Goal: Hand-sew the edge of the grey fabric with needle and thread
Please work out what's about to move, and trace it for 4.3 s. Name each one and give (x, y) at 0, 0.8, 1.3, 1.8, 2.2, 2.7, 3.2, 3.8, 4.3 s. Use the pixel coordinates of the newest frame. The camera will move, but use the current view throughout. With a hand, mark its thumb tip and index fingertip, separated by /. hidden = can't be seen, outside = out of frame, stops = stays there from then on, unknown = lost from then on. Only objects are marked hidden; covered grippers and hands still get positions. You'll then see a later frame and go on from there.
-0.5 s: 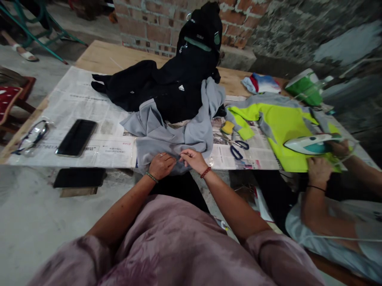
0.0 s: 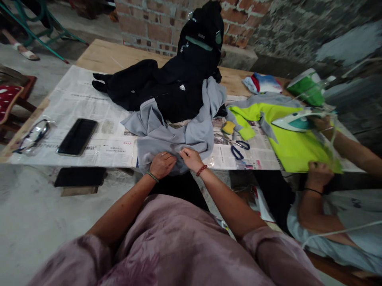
sewing needle with thread: (179, 153) (176, 154) (177, 154) (176, 152) (189, 155) (176, 158) (175, 156) stops
right hand: (179, 152)/(181, 158) (176, 153)/(180, 158) (176, 151)/(179, 155) (178, 152)/(176, 153) (191, 156)/(190, 155) (177, 158)/(175, 159) (177, 157)/(174, 157) (177, 156)/(176, 156) (174, 157)/(173, 155)

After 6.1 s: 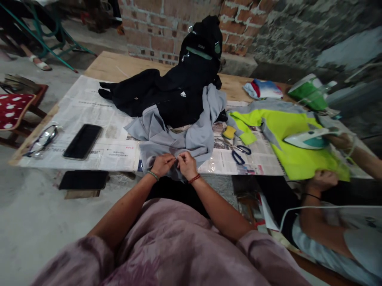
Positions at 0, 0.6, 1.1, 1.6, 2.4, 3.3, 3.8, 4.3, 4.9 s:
sewing needle with thread: (177, 158) (180, 151) (180, 144) (242, 100) (352, 31) (207, 150) stops
left hand: (176, 159)/(173, 165) (174, 160)/(174, 164) (176, 159)/(175, 162) (176, 158)/(174, 162) (176, 159)/(175, 161) (164, 164)/(166, 165) (164, 163)/(166, 161) (160, 164)/(164, 162) (167, 180)/(166, 173)
right hand: (179, 155)/(179, 157) (183, 147)/(184, 146) (182, 144)/(179, 145) (246, 104)/(238, 103) (362, 36)/(347, 35) (211, 146)/(209, 148) stops

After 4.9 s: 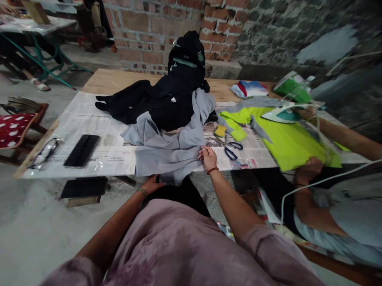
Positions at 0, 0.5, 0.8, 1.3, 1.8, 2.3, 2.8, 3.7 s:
left hand: (164, 182)/(163, 176) (157, 180)/(157, 180) (156, 176)/(156, 176) (154, 172)/(156, 175) (153, 160)/(152, 161) (154, 157)/(159, 159) (165, 161)/(164, 159) (164, 162)/(169, 161)

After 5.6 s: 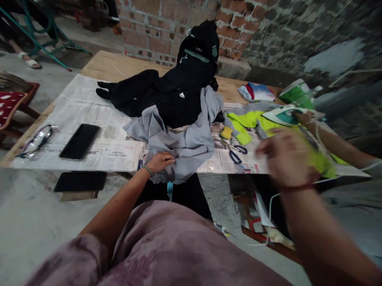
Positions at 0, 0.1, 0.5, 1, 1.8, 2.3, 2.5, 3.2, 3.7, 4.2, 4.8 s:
sewing needle with thread: hidden hidden (177, 166) (178, 164) (178, 164) (178, 163) (178, 162) (177, 161) (177, 163) (177, 161) (176, 157)

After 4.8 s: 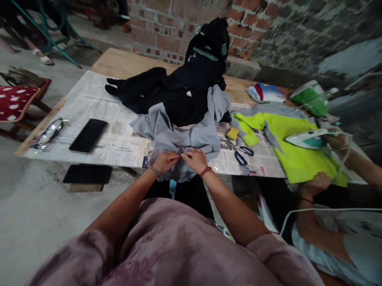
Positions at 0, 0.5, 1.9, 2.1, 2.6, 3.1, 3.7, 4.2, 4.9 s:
sewing needle with thread: (181, 154) (180, 153) (210, 122) (242, 101) (307, 66) (229, 119) (182, 151) (182, 153) (181, 154)
right hand: (183, 153)/(184, 158) (182, 151)/(183, 155) (214, 120)/(214, 120) (250, 98)/(248, 97) (331, 53)/(323, 51) unknown

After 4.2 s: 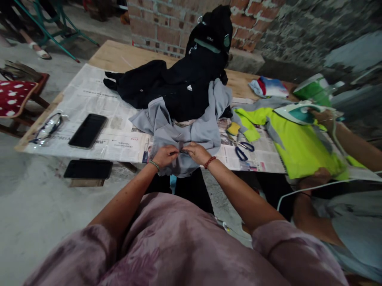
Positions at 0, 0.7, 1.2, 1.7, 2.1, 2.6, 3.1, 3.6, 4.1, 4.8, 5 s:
sewing needle with thread: (182, 149) (181, 150) (181, 147) (181, 149) (181, 149) (180, 149) (192, 141) (176, 152) (181, 149) (179, 146) (178, 148)
right hand: (188, 151)/(180, 151) (187, 151)/(180, 151) (183, 146)/(183, 144) (181, 148)/(182, 150) (181, 149)/(182, 151) (181, 148)/(182, 151) (193, 142)/(192, 141) (177, 154)/(175, 154) (182, 150)/(179, 152) (180, 146)/(179, 146) (178, 148)/(178, 150)

